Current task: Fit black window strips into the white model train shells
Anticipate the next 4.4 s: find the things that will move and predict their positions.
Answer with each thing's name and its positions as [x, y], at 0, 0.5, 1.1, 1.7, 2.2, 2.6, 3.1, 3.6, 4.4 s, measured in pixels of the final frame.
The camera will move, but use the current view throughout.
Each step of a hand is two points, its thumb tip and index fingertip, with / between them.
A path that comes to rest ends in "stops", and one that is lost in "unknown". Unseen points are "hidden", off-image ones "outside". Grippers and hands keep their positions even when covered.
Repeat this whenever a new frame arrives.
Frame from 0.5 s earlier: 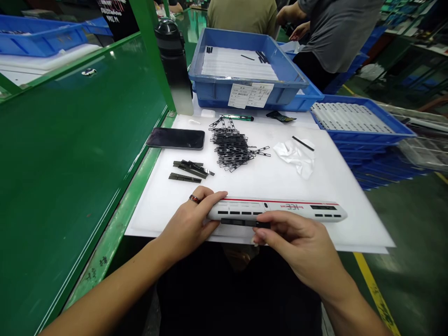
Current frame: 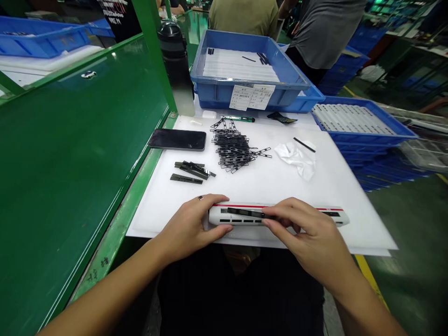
white model train shell with red stripe: [279, 216] [275, 214] [274, 213] [276, 213] [273, 220] [299, 272] [259, 298] [248, 292] [255, 296]
black window strip: [247, 213] [239, 213] [242, 213] [242, 213] [236, 214] [239, 222] [235, 233] [233, 237] [237, 239]
left hand: [228, 226]/[227, 199] [225, 222]/[231, 202] [225, 209]/[230, 203] [226, 210]/[231, 205] [223, 207]/[228, 201] [226, 211]/[223, 189] [239, 230]/[231, 200] [229, 214]/[229, 203] [231, 212]/[230, 198]
right hand: [267, 220]/[260, 213] [259, 217]/[250, 211] [261, 217]/[257, 201] [258, 213]/[248, 203] [246, 219]/[244, 217] [243, 232]/[246, 236] [237, 248]/[229, 238] [235, 249]/[226, 239] [243, 238]/[223, 242]

